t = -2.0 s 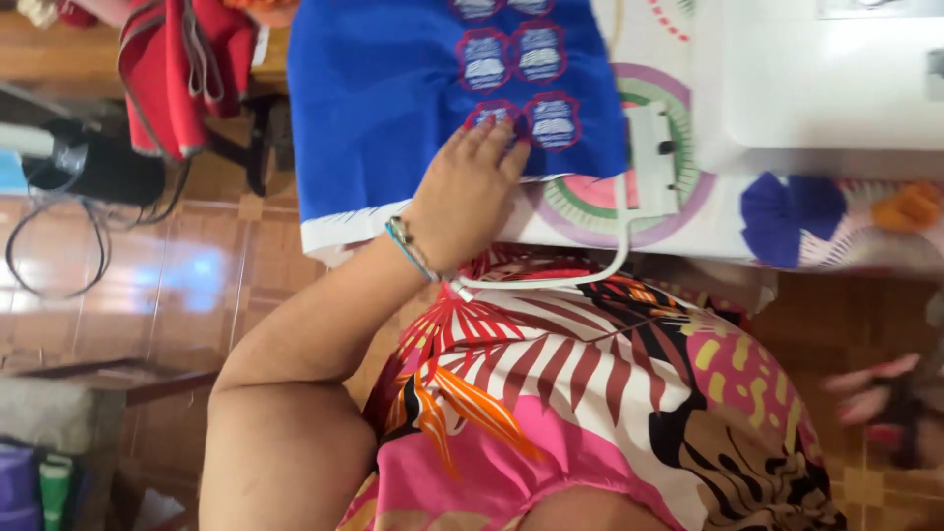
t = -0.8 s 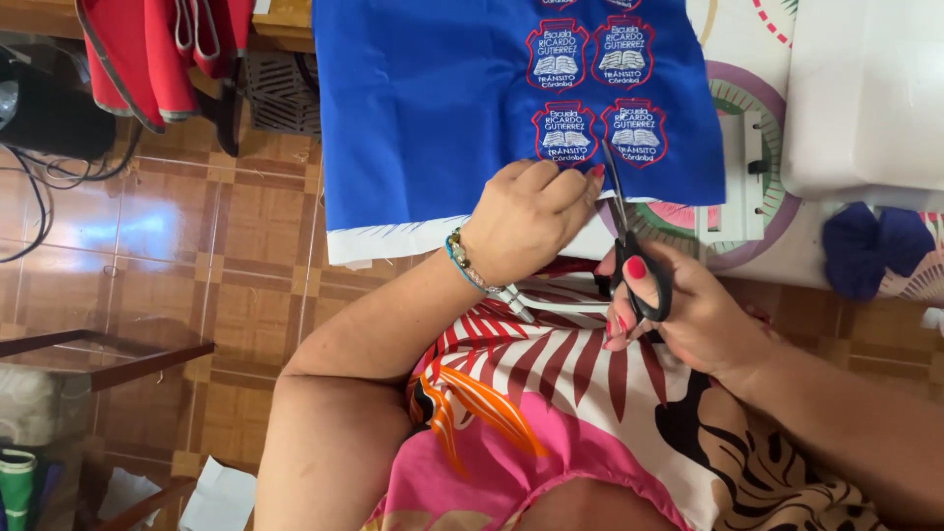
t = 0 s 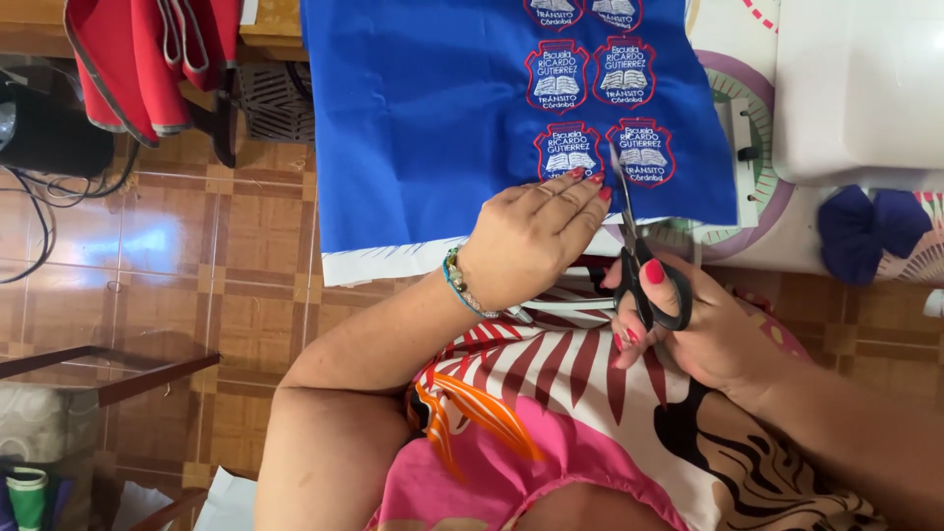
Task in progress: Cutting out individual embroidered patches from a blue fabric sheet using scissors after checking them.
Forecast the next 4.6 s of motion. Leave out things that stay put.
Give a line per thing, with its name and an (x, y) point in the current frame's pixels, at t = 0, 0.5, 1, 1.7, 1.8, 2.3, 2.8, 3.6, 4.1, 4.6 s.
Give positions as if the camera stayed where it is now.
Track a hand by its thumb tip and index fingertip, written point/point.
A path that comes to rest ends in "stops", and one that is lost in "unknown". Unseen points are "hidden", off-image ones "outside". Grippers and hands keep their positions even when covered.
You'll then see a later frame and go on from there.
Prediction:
blue fabric sheet with embroidered patches: (509, 111) (518, 117) (521, 121) (525, 136) (523, 136) (532, 140) (534, 142) (543, 149) (541, 157) (534, 185)
black-handled scissors: (634, 248) (635, 250) (635, 250) (637, 245) (636, 247) (639, 243) (645, 234) (646, 226) (645, 219) (651, 273)
left hand: (598, 214)/(604, 201) (603, 228)/(612, 212) (605, 242)/(615, 223) (608, 263)/(616, 244) (608, 265)/(616, 245) (608, 270)/(620, 255) (615, 278)/(623, 264) (620, 286)/(626, 277) (600, 312)/(612, 255) outside/(456, 23)
right hand: (644, 264)/(607, 281) (642, 270)/(607, 285) (641, 267)/(605, 284) (642, 257)/(617, 312) (640, 260)/(618, 312) (638, 264)/(617, 315) (643, 256)/(623, 306) (645, 248)/(618, 281) (657, 269)/(664, 298) (672, 232)/(661, 228)

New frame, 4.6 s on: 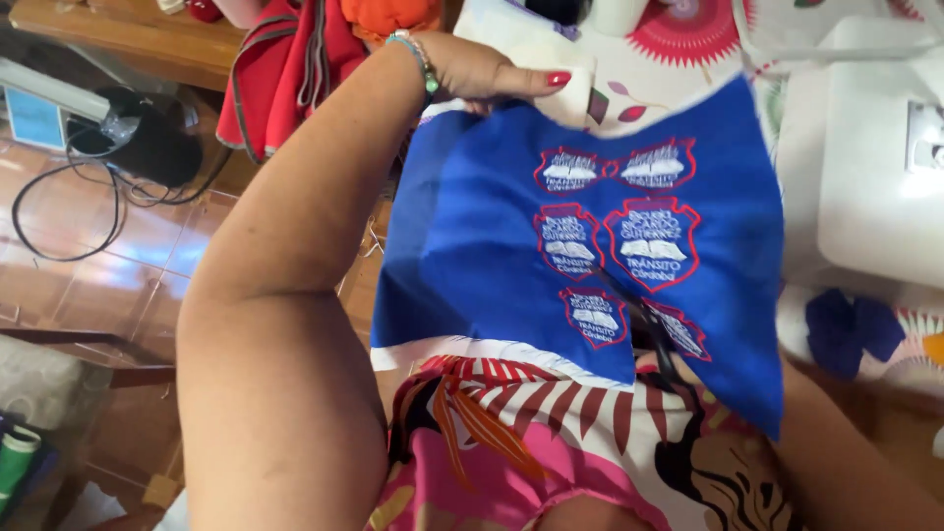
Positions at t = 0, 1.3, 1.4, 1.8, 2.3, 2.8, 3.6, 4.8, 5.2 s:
blue fabric sheet with embroidered patches: (568, 236) (603, 298) (607, 312) (592, 295) (590, 290) (594, 290) (596, 292) (603, 298) (605, 301)
black-handled scissors: (653, 327) (699, 341) (700, 342) (700, 331) (702, 329) (700, 329) (700, 321) stops
left hand: (560, 88)/(530, 114) (620, 245)/(625, 200) (632, 285)/(650, 198) (630, 250)/(597, 212) (636, 245)/(591, 210) (641, 245)/(601, 211) (652, 256)/(616, 221) (662, 270)/(626, 235) (666, 282)/(643, 248)
right hand: (673, 293)/(666, 291) (695, 392)/(681, 346) (693, 396)/(687, 360) (691, 383)/(691, 353) (688, 383)/(694, 352) (683, 370)/(694, 358) (687, 363)/(680, 335) (693, 368)/(686, 337) (687, 362)/(685, 329)

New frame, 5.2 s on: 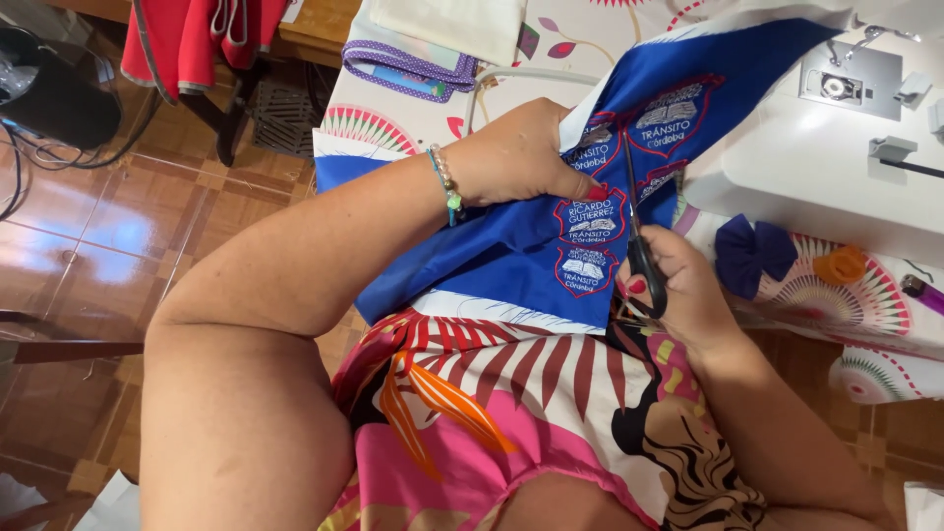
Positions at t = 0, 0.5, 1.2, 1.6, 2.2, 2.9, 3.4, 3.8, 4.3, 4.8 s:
blue fabric sheet with embroidered patches: (543, 221) (537, 232) (533, 240) (541, 226) (536, 232) (533, 235) (531, 241) stops
left hand: (600, 198)/(578, 166) (601, 216)/(590, 188) (601, 233)/(596, 203) (617, 175)/(613, 161) (624, 185)/(618, 171) (628, 190)/(622, 172) (630, 179)/(626, 169) (628, 180)/(624, 171) (630, 184)/(623, 177) (630, 191)/(623, 182)
right hand: (621, 280)/(620, 253) (616, 289)/(615, 238) (624, 283)/(619, 230) (641, 284)/(631, 269) (631, 284)/(625, 265) (630, 280)/(624, 254) (631, 273)/(614, 248) (636, 270)/(624, 249) (634, 271)/(620, 240) (633, 270)/(612, 225)

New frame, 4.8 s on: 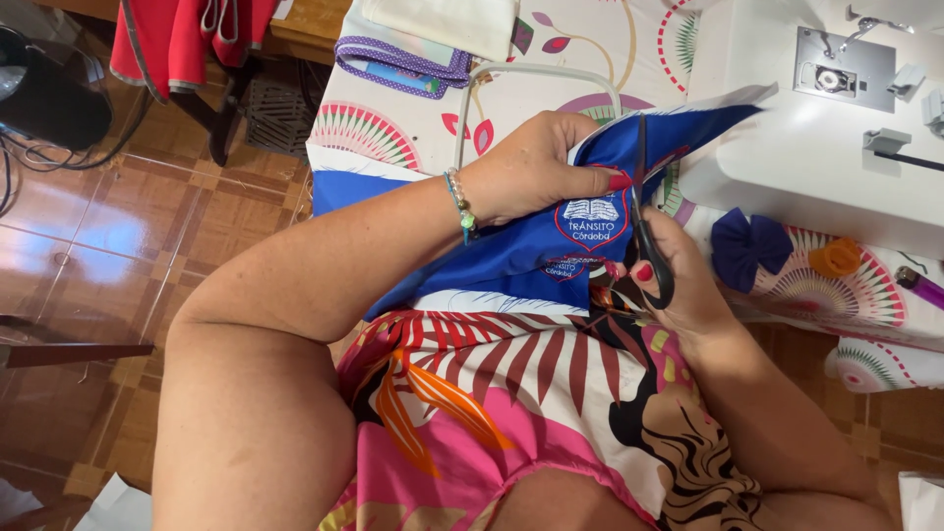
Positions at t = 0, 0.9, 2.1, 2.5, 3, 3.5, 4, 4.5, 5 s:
blue fabric sheet with embroidered patches: (524, 239) (523, 239) (521, 236) (520, 237) (519, 239) (516, 241) (509, 240) (502, 241) (477, 233)
black-handled scissors: (640, 224) (644, 225) (639, 226) (636, 226) (637, 228) (641, 226) (634, 213) (624, 199) (589, 173)
left hand: (629, 184)/(621, 175) (628, 189)/(621, 177) (621, 187)/(614, 175) (626, 187)/(618, 173) (623, 196)/(620, 180) (620, 163)/(605, 173) (619, 167)/(623, 160) (610, 181)/(616, 171) (576, 173)/(583, 160)
right hand: (632, 264)/(611, 218) (640, 271)/(621, 239) (634, 275)/(615, 248) (624, 270)/(610, 252) (630, 269)/(611, 232) (625, 268)/(610, 207) (603, 253)/(599, 223) (609, 249)/(599, 204) (588, 233)/(581, 194)

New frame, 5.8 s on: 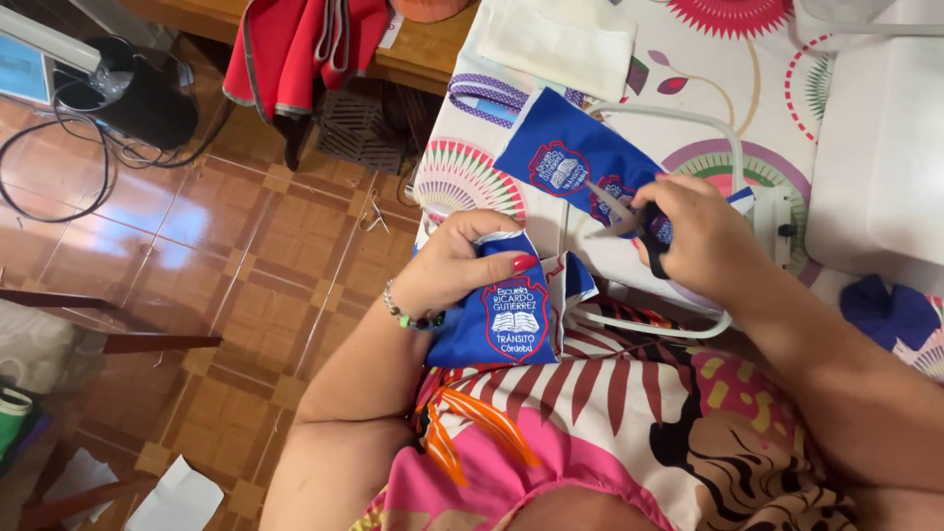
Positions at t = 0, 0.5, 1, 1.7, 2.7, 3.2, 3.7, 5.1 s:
blue fabric sheet with embroidered patches: (499, 310) (504, 279) (504, 285) (502, 293) (516, 377) (513, 369) (552, 380) (592, 163)
black-handled scissors: (637, 221) (642, 131) (646, 45) (670, 11) stops
narrow blue fabric strip with three patches: (587, 165) (581, 93) (575, 29) (621, 54) stops
white embroidery hoop: (652, 221) (652, 221) (652, 221) (652, 221) (704, 214) (691, 181) (731, 199) hidden
left hand: (532, 268)/(531, 254) (547, 231)/(548, 224) (540, 237)/(542, 239) (538, 248)/(537, 242) (507, 384)/(494, 378) (485, 358)/(473, 356) (548, 369)/(544, 358) outside

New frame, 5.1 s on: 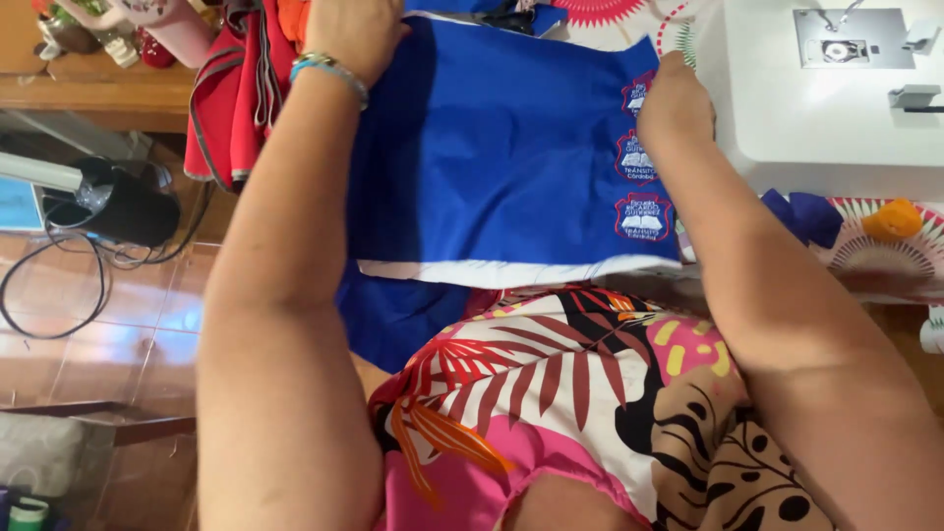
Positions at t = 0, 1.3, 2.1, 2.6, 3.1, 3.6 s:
blue fabric sheet with embroidered patches: (509, 155) (515, 173) (517, 177) (522, 169) (518, 178) (519, 170)
left hand: (403, 30)/(388, 12) (580, 133)/(563, 81) (535, 66)/(514, 43) (556, 91)/(531, 54) (590, 108)/(558, 57) (580, 73)/(551, 42)
right hand: (670, 105)/(668, 76) (661, 106)/(653, 88) (654, 125)/(649, 81) (661, 113)/(652, 62) (651, 112)/(642, 78) (654, 112)/(643, 69)

